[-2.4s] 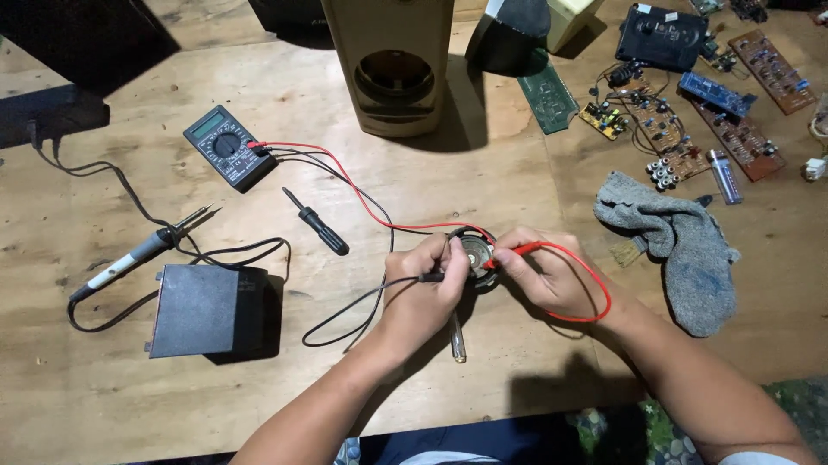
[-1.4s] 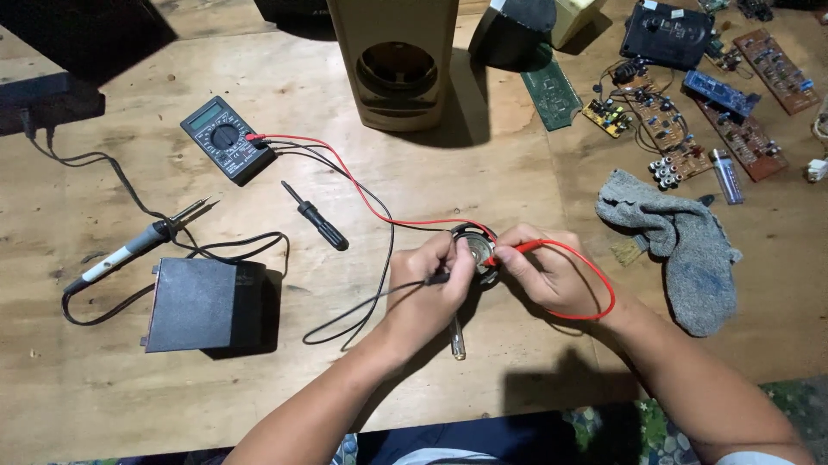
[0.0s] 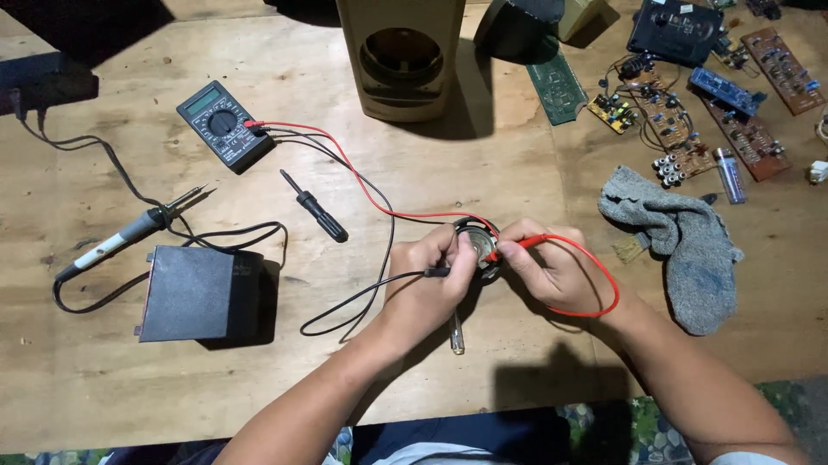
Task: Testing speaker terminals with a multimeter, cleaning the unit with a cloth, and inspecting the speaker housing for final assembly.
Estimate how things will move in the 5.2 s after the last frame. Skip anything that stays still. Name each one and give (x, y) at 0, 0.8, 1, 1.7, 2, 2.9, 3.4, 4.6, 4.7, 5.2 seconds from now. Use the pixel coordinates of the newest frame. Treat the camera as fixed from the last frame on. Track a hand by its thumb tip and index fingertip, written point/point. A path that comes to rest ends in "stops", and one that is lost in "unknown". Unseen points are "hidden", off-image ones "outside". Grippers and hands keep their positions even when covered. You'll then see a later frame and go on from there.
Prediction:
red multimeter probe: (516, 247) (523, 246) (520, 246) (521, 245) (531, 240) (528, 242) (532, 242) (526, 243) stops

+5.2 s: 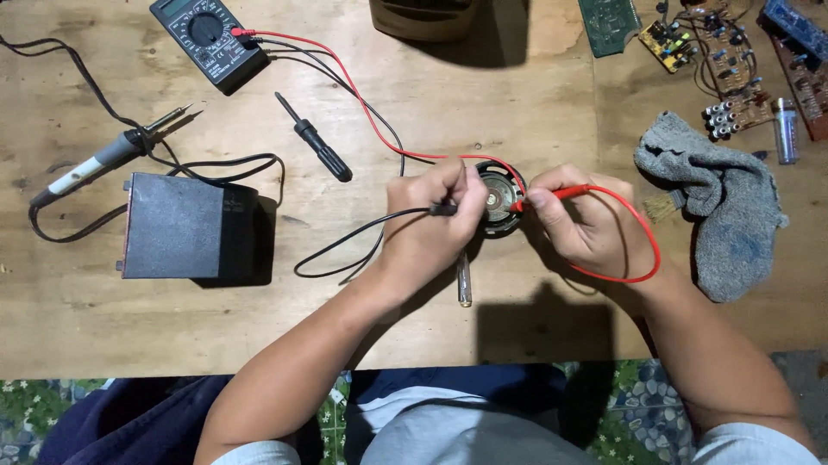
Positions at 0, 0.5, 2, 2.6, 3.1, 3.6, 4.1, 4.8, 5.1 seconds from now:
red multimeter probe: (552, 196) (549, 198) (555, 196) (551, 196) (556, 193) (579, 153) (623, 119) (560, 238) (535, 253)
black multimeter probe: (445, 209) (453, 215) (454, 216) (453, 215) (455, 211) (406, 201) (317, 287) (320, 383) hidden
left hand: (471, 172)/(456, 214) (478, 175)/(460, 216) (478, 176)/(461, 217) (475, 176)/(458, 215) (479, 179)/(458, 213) (439, 168)/(410, 218) (347, 263)/(332, 302) (256, 331)/(225, 352) (241, 330)/(237, 346)
right hand: (537, 188)/(531, 195) (535, 193)/(527, 200) (541, 187)/(532, 197) (536, 189)/(529, 196) (545, 187)/(542, 194) (571, 147)/(565, 145) (592, 92)/(602, 78) (556, 223)/(538, 205) (538, 248)/(535, 227)

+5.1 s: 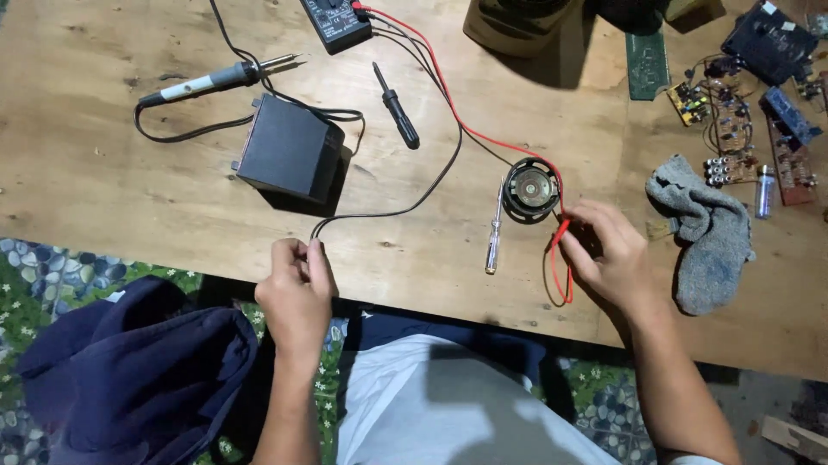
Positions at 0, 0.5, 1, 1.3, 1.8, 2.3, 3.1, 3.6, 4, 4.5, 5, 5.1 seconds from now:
red multimeter probe: (561, 232) (655, 143) (429, 46) outside (307, 46) stops
small round speaker driver: (532, 190) (532, 190) (532, 190) (532, 190) (532, 190) (532, 190) (530, 185) (561, 176) (597, 168) (565, 208) (582, 200) (599, 203)
black speaker housing box: (290, 151) (290, 151) (290, 151) (290, 151) (282, 149) (365, 184) (460, 239) (471, 229) stops
clear-handled tester screwdriver: (495, 229) (495, 229) (495, 229) (495, 229) (495, 229) (495, 229) (495, 229) (515, 189) (529, 177) (525, 207) (540, 204) (540, 203)
left hand: (313, 243)/(306, 256) (320, 190)/(332, 192) outside outside (187, 154)/(205, 155) (340, 270)/(221, 193) (476, 274)/(432, 198) (477, 261)/(438, 185) (461, 238)/(442, 176) (472, 253)/(441, 184) (466, 260)/(443, 180) (470, 246)/(444, 176)
right hand: (563, 231)/(566, 212) (633, 165)/(650, 159) outside/(379, 7) (325, 24)/(340, 15) (278, 204)/(250, 93) (374, 231)/(351, 145) (508, 216)/(534, 148) (544, 198)/(576, 135) (582, 178)/(617, 124) (584, 197)/(544, 173) (556, 199)/(558, 191) (569, 201)/(581, 189)

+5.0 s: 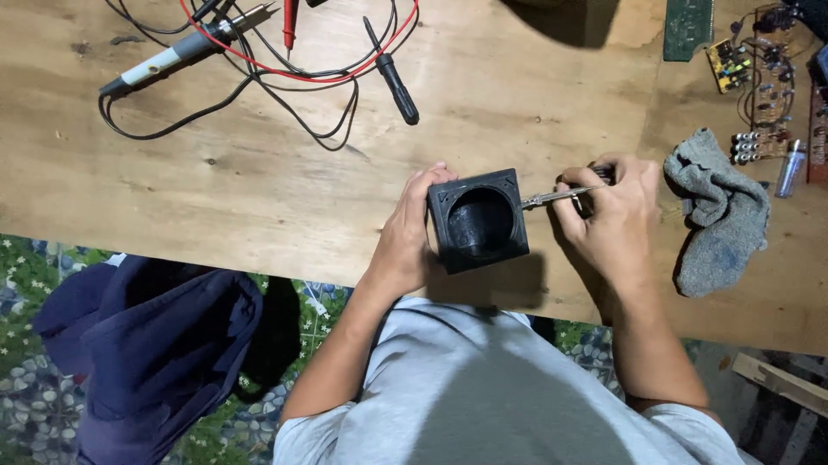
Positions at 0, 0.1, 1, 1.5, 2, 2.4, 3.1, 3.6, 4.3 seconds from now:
small round speaker driver: (595, 187) (612, 187) (491, 229) (462, 222) (472, 218) (463, 225) (468, 225) (467, 229) (459, 229)
clear-handled tester screwdriver: (550, 198) (549, 191) (541, 198) (530, 207) stops
left hand: (467, 260)/(445, 178) (472, 249)/(447, 176) (466, 236)/(441, 174) (457, 235)/(438, 174) (481, 270)/(443, 177) (479, 263)/(443, 175) (457, 233)/(440, 175) stops
right hand: (567, 192)/(570, 185) (580, 192)/(596, 176) (454, 235)/(472, 196) (464, 276)/(457, 184) (464, 245)/(480, 158) (452, 277)/(460, 194) (464, 246)/(471, 194) (462, 237)/(471, 202) (454, 241)/(464, 204)

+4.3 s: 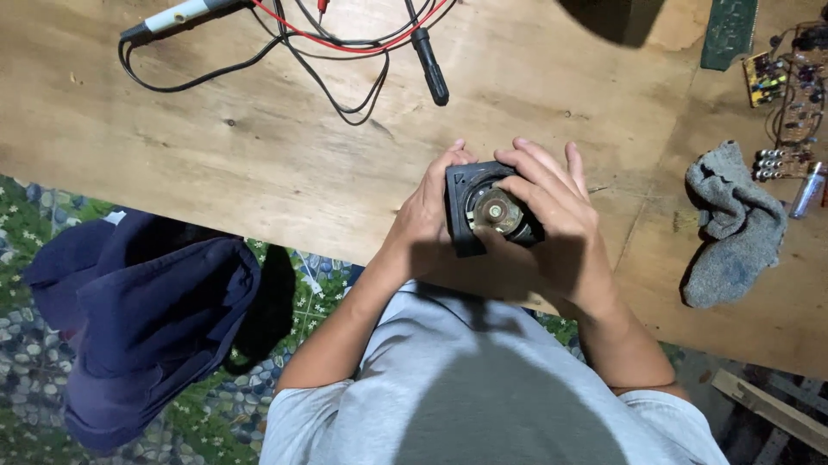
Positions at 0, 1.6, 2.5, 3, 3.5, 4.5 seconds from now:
small round speaker driver: (497, 211) (483, 186) (487, 192) (489, 195) (478, 182) hidden
black speaker housing box: (490, 209) (481, 184) (481, 193) (481, 197) (471, 183) (484, 219)
gray cloth: (736, 223) hidden (460, 200) (501, 133) (537, 175) (525, 225)
left hand: (484, 218)/(461, 153) (494, 226)/(428, 149) (475, 227)/(418, 157) (491, 215)/(424, 145) (512, 221)/(433, 147) (518, 270)/(475, 147)

